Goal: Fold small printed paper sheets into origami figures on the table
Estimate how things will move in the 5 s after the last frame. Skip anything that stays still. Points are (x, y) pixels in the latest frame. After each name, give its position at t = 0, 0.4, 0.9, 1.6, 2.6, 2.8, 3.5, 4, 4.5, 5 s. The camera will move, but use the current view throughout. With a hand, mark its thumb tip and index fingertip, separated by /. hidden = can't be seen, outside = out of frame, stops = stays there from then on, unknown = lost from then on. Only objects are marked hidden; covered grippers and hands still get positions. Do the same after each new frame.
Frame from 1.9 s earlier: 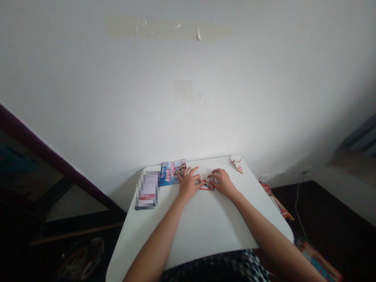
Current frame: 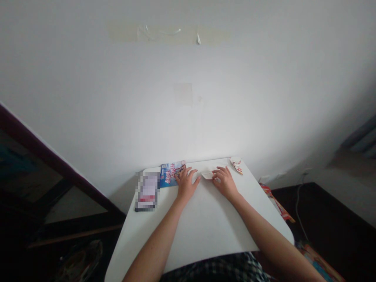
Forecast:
red and white printed origami paper: (207, 175) (205, 178) (205, 180) stops
left hand: (198, 177)/(197, 171) (200, 179)/(201, 177) (200, 183)/(202, 178) (203, 185)/(203, 178) (206, 191)/(204, 180) stops

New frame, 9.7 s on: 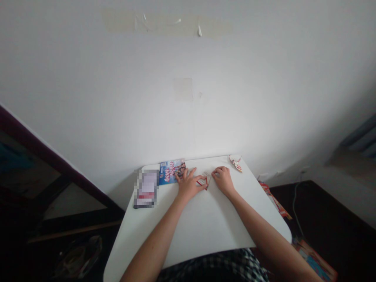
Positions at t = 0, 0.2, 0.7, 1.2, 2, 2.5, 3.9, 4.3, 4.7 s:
right hand: (213, 174)/(212, 174) (212, 175)/(212, 175) (211, 177)/(211, 175) (210, 179)/(209, 176) (210, 181)/(209, 176) (207, 185)/(209, 176) (210, 181)/(209, 176) (206, 188)/(209, 176) (206, 187)/(209, 176)

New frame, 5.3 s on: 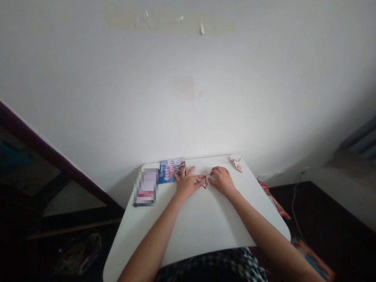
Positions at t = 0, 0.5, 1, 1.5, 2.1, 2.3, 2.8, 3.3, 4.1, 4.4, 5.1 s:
left hand: (204, 183)/(204, 177) (203, 183)/(204, 177) (204, 183)/(203, 178) (201, 185)/(202, 177) (201, 183)/(200, 180) (201, 182)/(200, 181) (200, 180)/(199, 178) (201, 181)/(202, 177) (202, 182)/(202, 177) (201, 183)/(201, 177) (198, 181)/(198, 182)
right hand: (210, 179)/(210, 175) (211, 174)/(210, 174) (209, 177)/(206, 175) (208, 181)/(205, 177) (205, 184)/(206, 182) (204, 185)/(206, 183) (207, 182)/(207, 184) (206, 181)/(204, 180) stops

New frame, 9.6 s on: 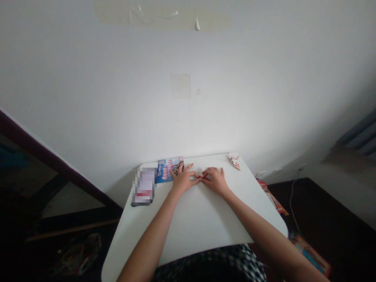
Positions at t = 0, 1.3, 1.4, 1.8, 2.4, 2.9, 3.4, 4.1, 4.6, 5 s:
left hand: (199, 181)/(198, 179) (199, 181)/(199, 179) (199, 181)/(199, 178) (198, 179)/(200, 173) (196, 175)/(196, 176) (197, 177)/(197, 177) (200, 185)/(197, 177) (200, 184)/(197, 177) (195, 175)/(196, 174) (195, 175)/(197, 175)
right hand: (201, 178)/(203, 179) (210, 180)/(203, 178) (211, 180)/(203, 178) (211, 180)/(204, 177) (209, 179)/(205, 178) stops

